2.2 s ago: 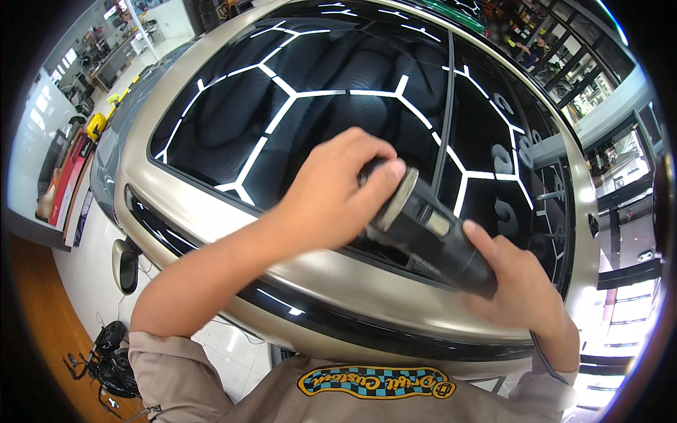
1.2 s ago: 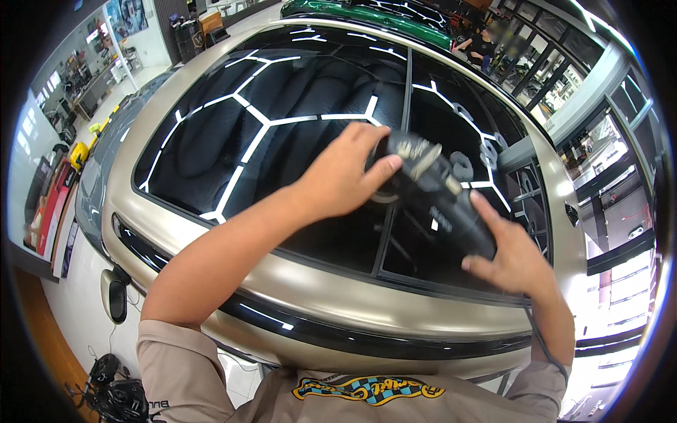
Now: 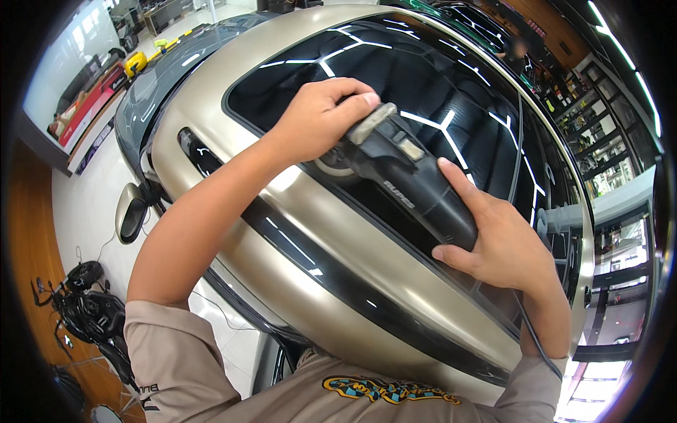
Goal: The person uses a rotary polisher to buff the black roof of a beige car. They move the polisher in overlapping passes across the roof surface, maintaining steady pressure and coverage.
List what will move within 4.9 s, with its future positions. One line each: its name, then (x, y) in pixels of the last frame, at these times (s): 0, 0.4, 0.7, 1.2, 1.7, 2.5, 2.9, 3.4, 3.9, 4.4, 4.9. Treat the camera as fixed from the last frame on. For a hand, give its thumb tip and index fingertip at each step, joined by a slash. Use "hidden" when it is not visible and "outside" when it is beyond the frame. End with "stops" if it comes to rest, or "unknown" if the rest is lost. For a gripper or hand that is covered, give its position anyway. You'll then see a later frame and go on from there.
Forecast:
black Rupes electric polisher: (398, 174) (433, 206) (415, 185) (413, 167) (412, 166) (437, 141) (455, 103) (454, 120) (466, 63) (470, 61) (483, 67)
left hand: (371, 101)/(373, 106) (411, 135)/(409, 133) (389, 116)/(389, 118) (303, 53)/(301, 65) (321, 53)/(308, 61) (280, 66)/(272, 74) (278, 67)/(270, 76) stops
right hand: (444, 254)/(447, 160) (471, 283)/(478, 195) (460, 264)/(460, 177) (461, 248)/(457, 163) (465, 246)/(459, 157) (480, 216)/(483, 137) (489, 171)/(492, 105) (489, 185)/(492, 118) (479, 94)/(484, 60) (481, 90)/(487, 57) (490, 92)/(495, 62)

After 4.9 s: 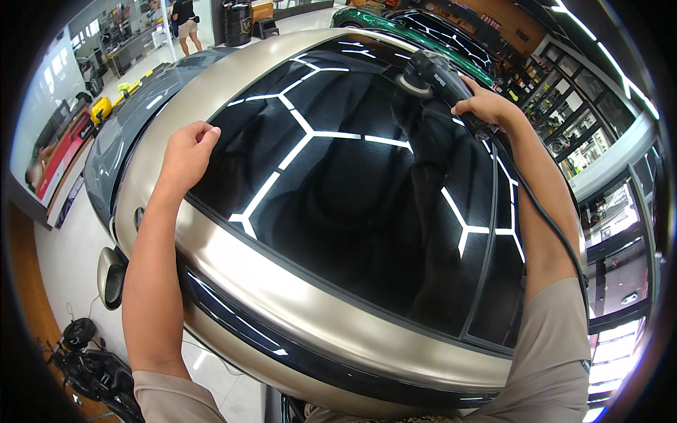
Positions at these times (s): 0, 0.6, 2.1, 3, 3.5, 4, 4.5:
black Rupes electric polisher: (444, 85) (432, 74) (432, 76) (428, 86) (434, 99) (436, 105) (414, 123)
left hand: (216, 128)/(211, 138) (212, 130)/(208, 141) (213, 127)/(210, 138) (212, 128)/(208, 139) (213, 132)/(207, 144) (207, 132)/(205, 144) (402, 69)/(381, 68)
right hand: (455, 112)/(457, 76) (441, 99)/(446, 66) (443, 105)/(444, 66) (451, 124)/(450, 77) (454, 141)/(454, 87) (456, 151)/(453, 93) (446, 173)/(435, 107)

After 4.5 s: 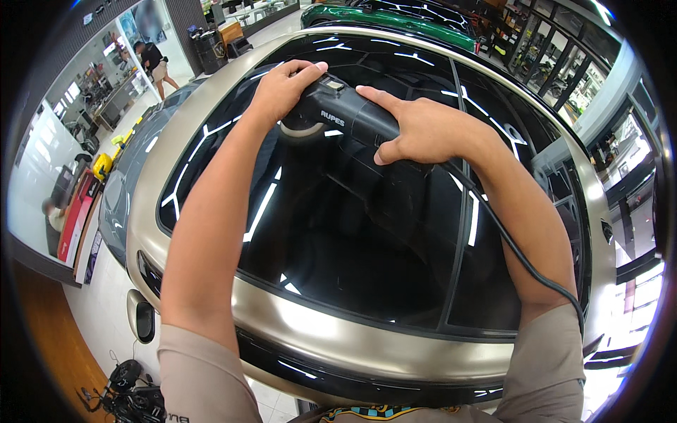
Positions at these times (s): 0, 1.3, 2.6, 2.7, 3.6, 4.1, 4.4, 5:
black Rupes electric polisher: (349, 114) (351, 133) (367, 123) (368, 122) (354, 132) (354, 129) (361, 126) (355, 130)
left hand: (322, 65)/(312, 69) (313, 80)/(305, 83) (334, 71)/(327, 72) (335, 70)/(328, 71) (317, 80)/(309, 78) (319, 78)/(310, 76) (325, 73)/(321, 74) (320, 78)/(309, 75)
right hand: (386, 157)/(366, 90) (404, 173)/(378, 109) (416, 165)/(396, 104) (417, 165)/(396, 104) (408, 175)/(382, 110) (407, 172)/(381, 108) (410, 168)/(387, 104) (406, 174)/(382, 109)

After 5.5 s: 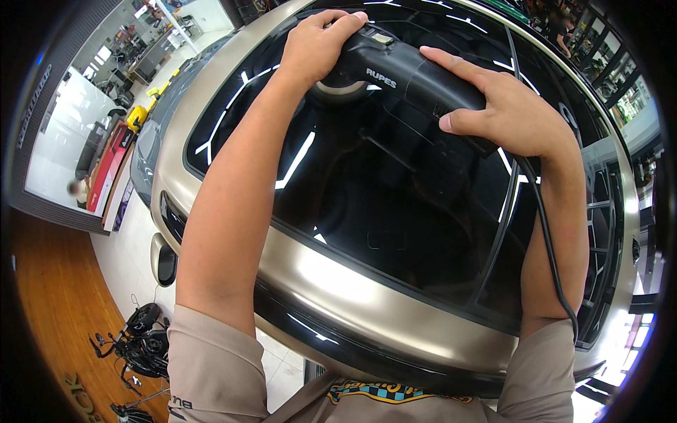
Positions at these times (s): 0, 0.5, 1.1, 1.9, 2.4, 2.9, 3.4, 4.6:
black Rupes electric polisher: (398, 73) (380, 92) (367, 146) (349, 202) (416, 46) (450, 52) (467, 198) outside
left hand: (357, 18)/(348, 19) (335, 34)/(327, 37) (319, 79)/(310, 75) (300, 144)/(286, 122) (239, 53)/(242, 62) (218, 56)/(223, 69) (225, 52)/(229, 62) (317, 311)/(302, 305)
right hand: (450, 123)/(429, 53) (445, 152)/(416, 72) (437, 218)/(406, 122) (429, 274)/(392, 175) (469, 105)/(456, 34) (492, 113)/(487, 41) (502, 306)/(528, 205) (369, 3)/outside

